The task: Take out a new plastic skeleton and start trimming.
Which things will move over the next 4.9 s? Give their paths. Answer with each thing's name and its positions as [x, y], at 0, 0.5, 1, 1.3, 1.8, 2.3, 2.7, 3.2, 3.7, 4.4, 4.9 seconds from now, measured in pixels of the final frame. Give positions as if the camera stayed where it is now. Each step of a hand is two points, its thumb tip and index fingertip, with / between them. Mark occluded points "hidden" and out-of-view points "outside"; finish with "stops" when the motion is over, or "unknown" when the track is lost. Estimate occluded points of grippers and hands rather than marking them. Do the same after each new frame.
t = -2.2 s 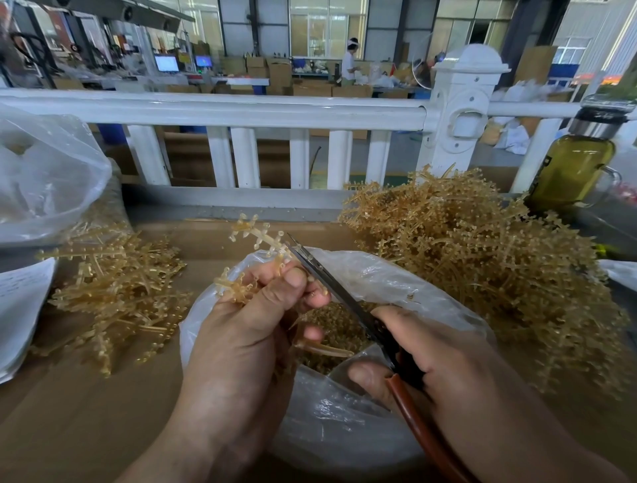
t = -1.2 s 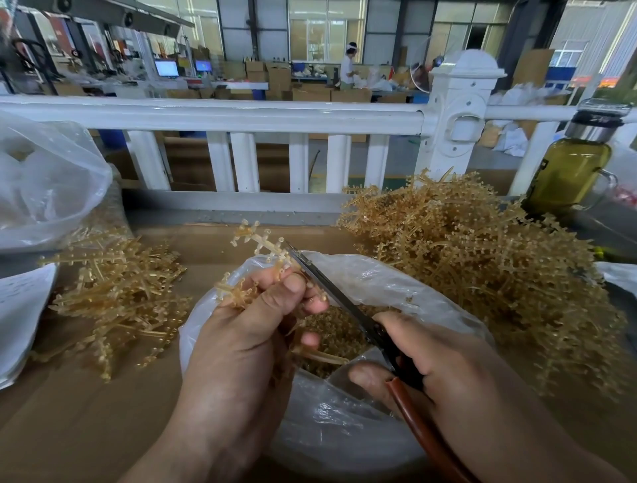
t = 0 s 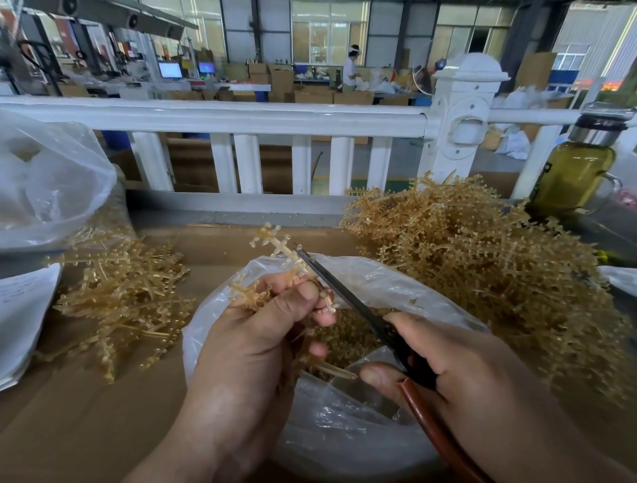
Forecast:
amber branched plastic skeleton: [295, 281] [304, 286] [317, 290] [299, 294] [307, 296] [302, 297] [302, 298] [308, 300] [306, 304] [308, 306] [302, 310]
left hand: [320, 291]/[317, 289] [330, 304]/[326, 300] [316, 291]/[323, 273] [300, 278]/[300, 269] [301, 280]/[300, 283] [285, 272]/[295, 285] [284, 273]/[296, 284] [293, 279]/[302, 290] [308, 277]/[305, 288] [299, 284]/[310, 286] [282, 267]/[293, 274]
right hand: [370, 380]/[371, 321] [368, 377]/[364, 317] [380, 377]/[382, 309] [369, 381]/[369, 324] [368, 385]/[370, 334] [364, 387]/[371, 343] [363, 385]/[369, 342] [364, 379]/[375, 346] stops

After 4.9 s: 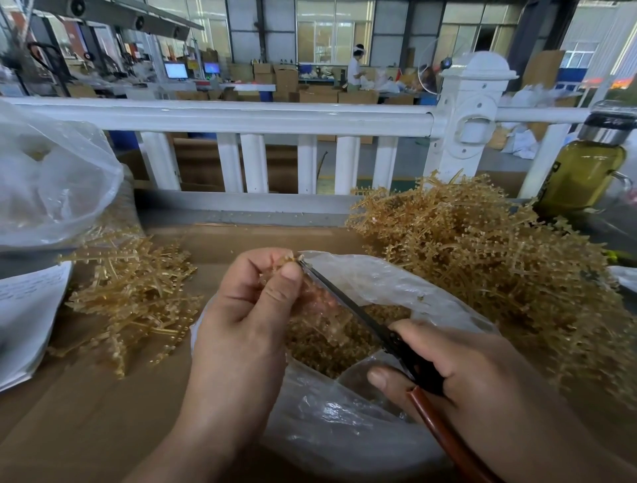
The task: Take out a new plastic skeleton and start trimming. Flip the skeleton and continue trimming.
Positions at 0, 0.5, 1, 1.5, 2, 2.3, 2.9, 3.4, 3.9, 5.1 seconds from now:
scissors with red-brown handles: [397, 346] [393, 350] [396, 348] [396, 347] [395, 348] [396, 347] [402, 346] [399, 345] [413, 346] [478, 290]
amber branched plastic skeleton: [311, 308] [315, 318] [325, 321] [325, 323] [319, 327] [316, 330] [323, 334] [324, 331] [377, 345] [379, 306]
left hand: [291, 265]/[301, 272] [292, 268]/[305, 286] [306, 277]/[319, 293] [308, 273]/[319, 284] [309, 285]/[313, 296] [304, 279]/[311, 293] [315, 286]/[324, 301] [326, 281]/[325, 296] [376, 311]/[365, 327] [403, 338]/[403, 325]
right hand: [378, 379]/[384, 349] [377, 382]/[389, 363] [373, 376]/[382, 352] [377, 373]/[387, 360] [378, 377]/[388, 357] [375, 377]/[384, 354] [381, 369]/[384, 348] [375, 376]/[378, 345] [368, 360]/[361, 312] [422, 330]/[433, 271]

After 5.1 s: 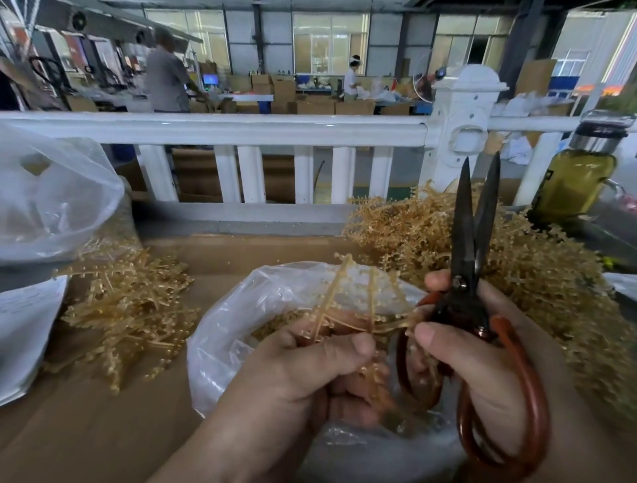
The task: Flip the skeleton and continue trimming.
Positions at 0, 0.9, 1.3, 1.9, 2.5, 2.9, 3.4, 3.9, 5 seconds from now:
scissors with red-brown handles: [464, 304] [467, 302] [457, 306] [410, 355] [392, 357] [392, 355] [404, 340] [389, 357] [399, 340]
amber branched plastic skeleton: [368, 321] [363, 330] [365, 328] [281, 278] [262, 266] [265, 265] [260, 267] [254, 271] [260, 272]
left hand: [389, 353]/[392, 339] [388, 376]/[381, 347] [401, 372]/[388, 338] [308, 296]/[304, 292] [285, 280]/[272, 284] [288, 282]/[276, 286] [276, 284]/[267, 281] [291, 284]/[272, 282] [284, 291]/[277, 281]
right hand: [410, 344]/[421, 285] [414, 332]/[428, 280] [409, 334]/[423, 284] [391, 407]/[376, 330] [372, 406]/[369, 327] [377, 406]/[366, 345] [380, 395]/[370, 326] [361, 409]/[358, 337] [385, 386]/[370, 316]

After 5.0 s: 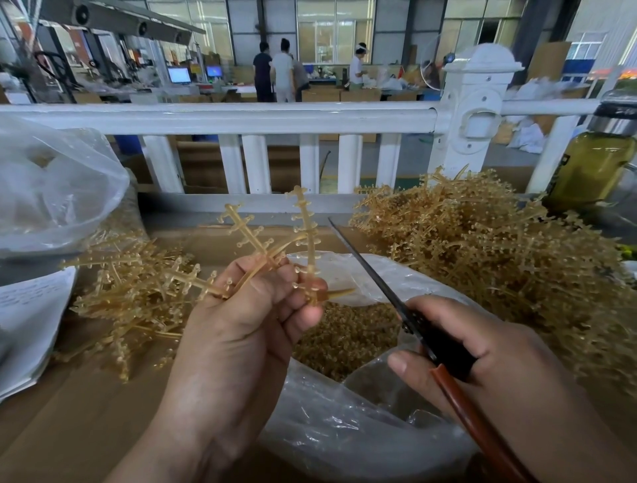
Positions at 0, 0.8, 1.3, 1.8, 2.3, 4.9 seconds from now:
scissors with red-brown handles: [418, 327] [453, 321] [494, 302] [508, 295] [485, 303] [495, 293]
amber branched plastic skeleton: [269, 256] [366, 340] [370, 321] [395, 320] [390, 328] [404, 316]
left hand: [295, 276]/[287, 265] [395, 317]/[376, 296] [341, 286]/[343, 256] [351, 285]/[382, 299] [383, 334]/[374, 335] [436, 368]/[433, 355]
right hand: [404, 374]/[385, 302] [422, 322]/[408, 305] [439, 327]/[441, 278] [455, 324]/[458, 271] [435, 318]/[435, 275] [428, 311]/[440, 273]

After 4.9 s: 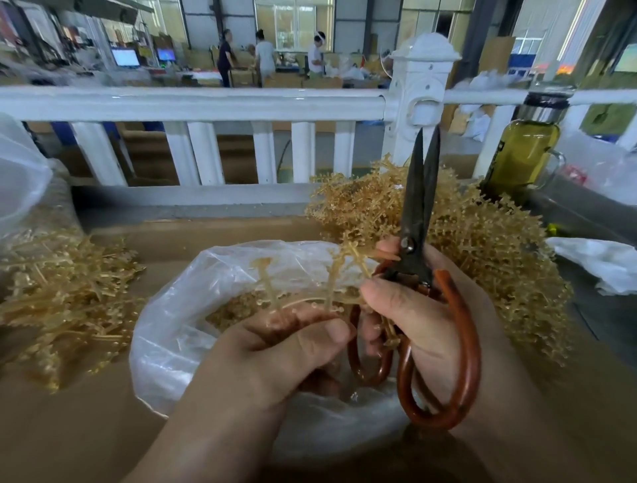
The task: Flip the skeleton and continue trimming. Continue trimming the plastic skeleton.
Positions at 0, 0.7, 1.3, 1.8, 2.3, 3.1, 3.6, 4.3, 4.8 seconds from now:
scissors with red-brown handles: [412, 269] [395, 264] [338, 315] [324, 336] [323, 327] [327, 325] [330, 323] stops
amber branched plastic skeleton: [328, 297] [302, 284] [173, 217] [163, 216] [172, 222] [210, 234] stops
left hand: [351, 343]/[358, 332] [321, 344]/[323, 326] [191, 244]/[199, 251] [188, 240]/[193, 245] [199, 244]/[196, 250] [230, 265]/[237, 266] [234, 266]/[234, 267] [231, 267]/[224, 269] [237, 264]/[225, 269]
right hand: [351, 290]/[366, 253] [362, 282]/[358, 245] [294, 340]/[307, 275] [285, 368]/[299, 296] [283, 395]/[292, 304] [292, 377]/[309, 323] [299, 363]/[318, 321] [307, 367]/[319, 322] [310, 360]/[323, 326]

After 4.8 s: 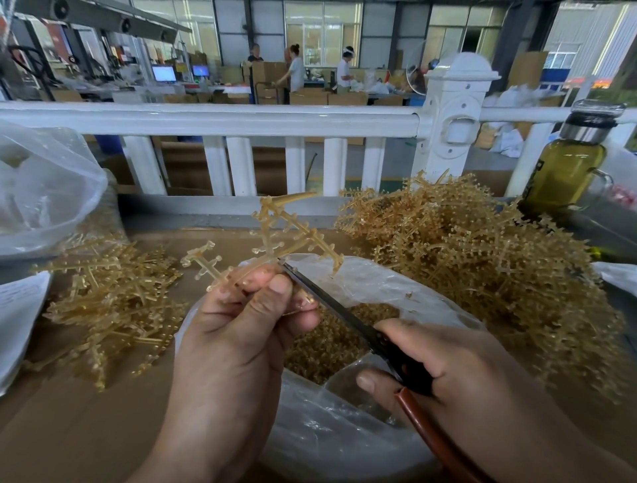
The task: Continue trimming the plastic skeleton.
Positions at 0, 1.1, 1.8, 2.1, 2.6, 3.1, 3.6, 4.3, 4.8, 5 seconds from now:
scissors with red-brown handles: [382, 345] [381, 346] [374, 345] [371, 347] [369, 350] [369, 351] [369, 358] [377, 347] [384, 346] [379, 351]
amber branched plastic skeleton: [269, 251] [269, 251] [269, 254] [267, 257] [266, 258] [265, 261] [259, 258] [278, 263] [284, 275] [279, 275]
left hand: [289, 280]/[280, 285] [285, 283]/[278, 286] [269, 274]/[277, 273] [271, 274]/[279, 275] [270, 270]/[280, 277] [269, 273]/[279, 279] [262, 270]/[264, 266] [285, 283]/[278, 272] [285, 284]/[278, 284] [283, 274]/[274, 275]
right hand: [362, 382]/[369, 347] [364, 379]/[369, 347] [359, 385]/[372, 358] [354, 395]/[360, 347] [348, 389]/[358, 350] [352, 387]/[362, 359] [353, 415]/[342, 360] [356, 390]/[355, 349] [359, 381]/[363, 342] [352, 384]/[351, 352]

